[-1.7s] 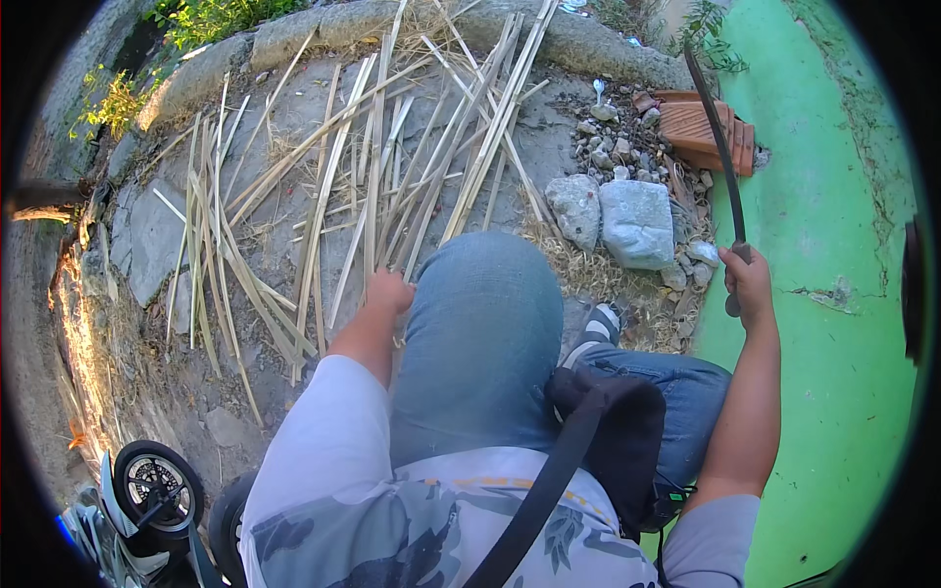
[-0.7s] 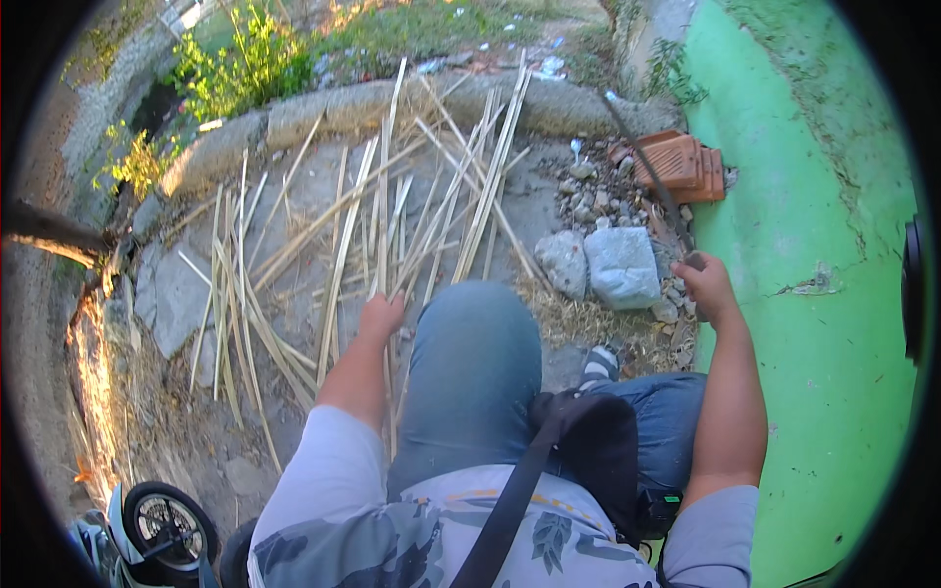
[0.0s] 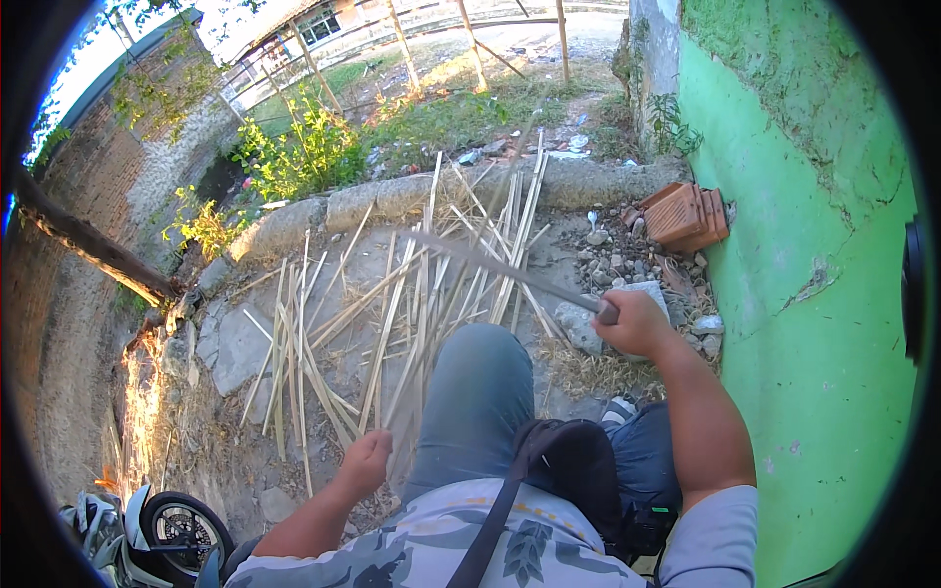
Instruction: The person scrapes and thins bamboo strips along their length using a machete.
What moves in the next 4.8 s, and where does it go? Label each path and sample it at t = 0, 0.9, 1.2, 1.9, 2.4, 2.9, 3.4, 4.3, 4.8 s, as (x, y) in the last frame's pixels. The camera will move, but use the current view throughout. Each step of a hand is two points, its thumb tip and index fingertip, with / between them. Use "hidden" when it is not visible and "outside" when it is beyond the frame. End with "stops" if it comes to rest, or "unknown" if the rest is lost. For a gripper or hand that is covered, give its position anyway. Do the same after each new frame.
machete: (518, 275) (505, 314) (506, 321) (510, 312) (507, 316) (550, 276) (556, 266) (536, 290) (521, 297)
long bamboo strip: (457, 279) (534, 330) (540, 317) (538, 309) (544, 308) (545, 304) (549, 308) (549, 319) (551, 318)
left hand: (387, 435)/(389, 453) (411, 473)/(399, 484) (411, 472)/(400, 483) (410, 473)/(398, 482) (410, 471)/(398, 480) (411, 469)/(397, 476) (407, 472)/(395, 476) stops
right hand: (597, 324)/(609, 315) (590, 338)/(599, 329) (592, 338)/(599, 332) (591, 335)/(596, 334) (593, 332)/(599, 328) (609, 313)/(613, 315) (624, 312)/(626, 313) (612, 326)/(616, 327) (606, 328)/(608, 329)

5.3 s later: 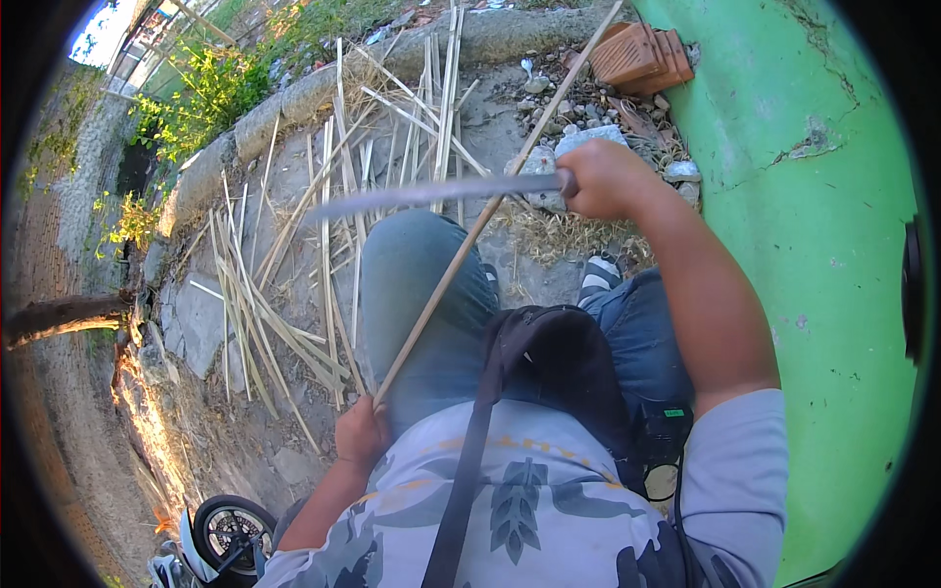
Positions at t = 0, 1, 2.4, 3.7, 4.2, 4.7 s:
machete: (456, 190) (492, 108) (492, 110) (486, 92) (461, 137) (478, 124)
long bamboo strip: (503, 188) (504, 181) (487, 178) (487, 174) (491, 174) (501, 182)
right hand: (570, 182)/(574, 183) (588, 162)/(586, 157) (589, 164)/(590, 163) (588, 151)/(598, 136) (568, 167)/(579, 155) (577, 173)/(581, 164)

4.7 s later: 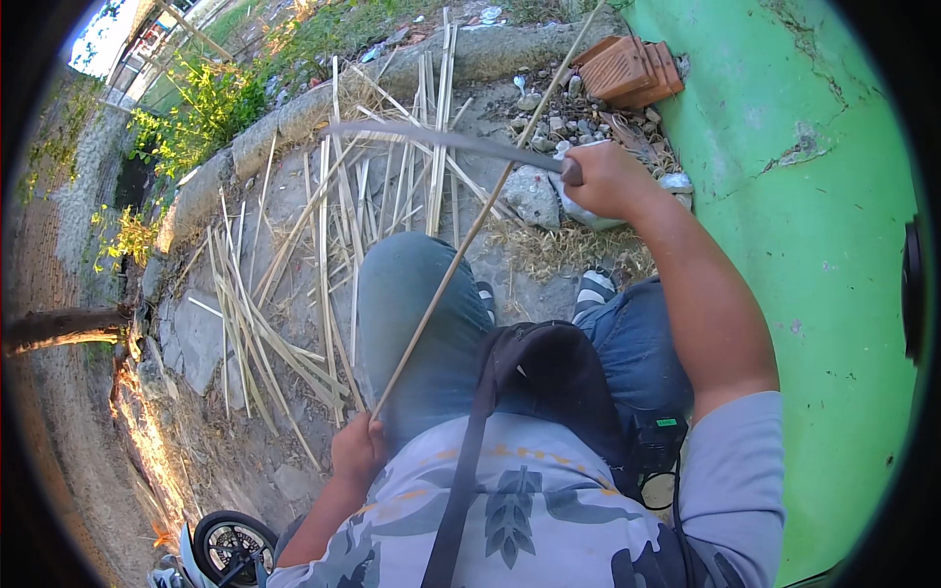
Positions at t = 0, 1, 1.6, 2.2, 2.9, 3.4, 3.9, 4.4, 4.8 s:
machete: (468, 143) (512, 108) (514, 98) (477, 167) (453, 196) (451, 190) (446, 190) (440, 183) (434, 187)
left hand: (379, 421)/(372, 426) (373, 417)/(364, 424) (372, 417)/(365, 424) (365, 411)/(360, 411) (372, 412)/(374, 428) (374, 408)/(381, 426) unknown
right hand: (567, 188)/(571, 179) (596, 166)/(595, 158) (596, 160)/(597, 153) (580, 184)/(580, 177) (564, 195)/(570, 191) (566, 196)/(571, 190) (564, 195)/(565, 189) (558, 191)/(561, 188) (551, 189)/(558, 187)

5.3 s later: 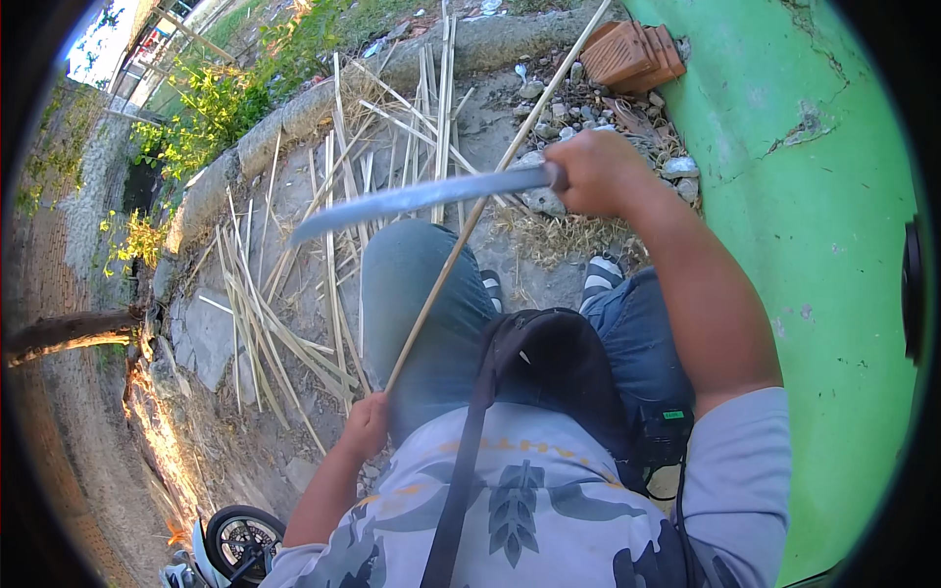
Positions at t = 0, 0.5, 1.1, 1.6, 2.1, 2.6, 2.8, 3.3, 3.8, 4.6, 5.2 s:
machete: (444, 190) (450, 174) (472, 113) (459, 146) (494, 114) (469, 120) (449, 191) (456, 170) (473, 139) (468, 145) (474, 132)
long bamboo strip: (496, 181) (485, 178) (476, 171) (481, 187) (515, 186) (507, 188) (486, 191) (497, 190) (504, 190) (529, 188) (524, 188)
left hand: (380, 396)/(389, 415) (377, 390)/(387, 416) (379, 393)/(385, 419) (389, 396)/(388, 415) (389, 398)/(385, 412) (379, 415)/(385, 438) (378, 422)/(386, 447) (383, 416)/(388, 436) (384, 414)/(384, 432) (389, 414)/(384, 425) (390, 412)/(388, 425)
right hand: (558, 172)/(563, 169) (563, 170)/(567, 169) (579, 151)/(582, 149) (571, 164)/(570, 162) (591, 152)/(590, 149) (586, 155)/(589, 147) (561, 183)/(566, 174) (564, 171)/(568, 169) (576, 162)/(581, 164) stops

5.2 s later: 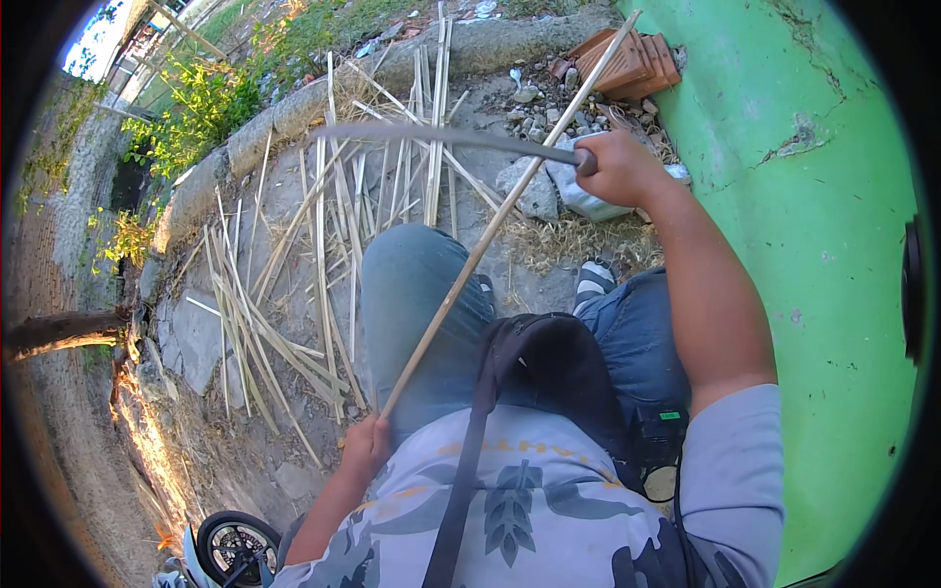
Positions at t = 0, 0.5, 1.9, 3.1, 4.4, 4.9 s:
machete: (470, 138) (460, 166) (434, 211) (429, 215) (421, 225) (444, 173)
long bamboo strip: (516, 194) (512, 190) (508, 187) (483, 195) (488, 189) (490, 189)
right hand: (577, 173)/(582, 170) (572, 187)/(579, 183) (552, 199)/(556, 193) (545, 210)/(549, 203) (532, 203)/(536, 198) (557, 181)/(560, 177)

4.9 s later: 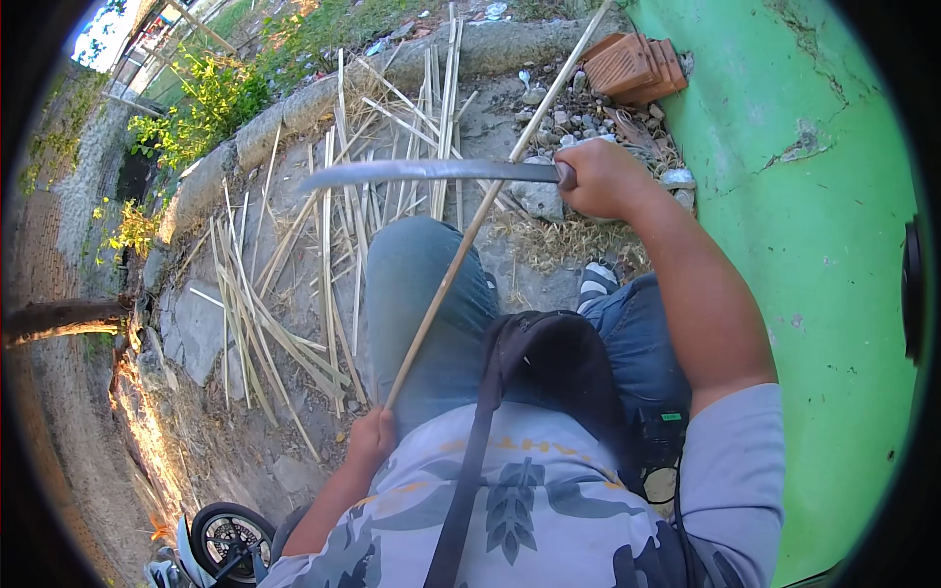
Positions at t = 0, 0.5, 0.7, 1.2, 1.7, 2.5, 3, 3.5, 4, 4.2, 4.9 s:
machete: (453, 169) (449, 152) (430, 229) (452, 161) (433, 175) (511, 70) (568, 25) (598, 42) (609, 39) (632, 38) (631, 63)
long bamboo strip: (497, 187) (490, 184) (482, 189) (490, 182) (475, 185) (483, 181) (525, 179) (529, 178) (543, 161) (557, 156) (566, 163)
left hand: (389, 413)/(386, 425) (388, 413)/(387, 423) (386, 414)/(385, 426) (388, 414)/(386, 426) (378, 411)/(382, 428) (381, 412)/(382, 429) (373, 411)/(375, 424) (385, 420)/(370, 415) (390, 403)/(381, 389) (390, 398)/(384, 381) (404, 390)/(395, 373)
right hand: (563, 179)/(567, 176) (563, 169)/(565, 166) (547, 192)/(551, 187) (571, 172)/(575, 166) (553, 183)/(556, 174) (594, 142)/(600, 135) (573, 131)/(570, 138) (581, 133)/(575, 134) (586, 135)/(576, 136) (596, 135)/(588, 131) (601, 140)/(605, 138)

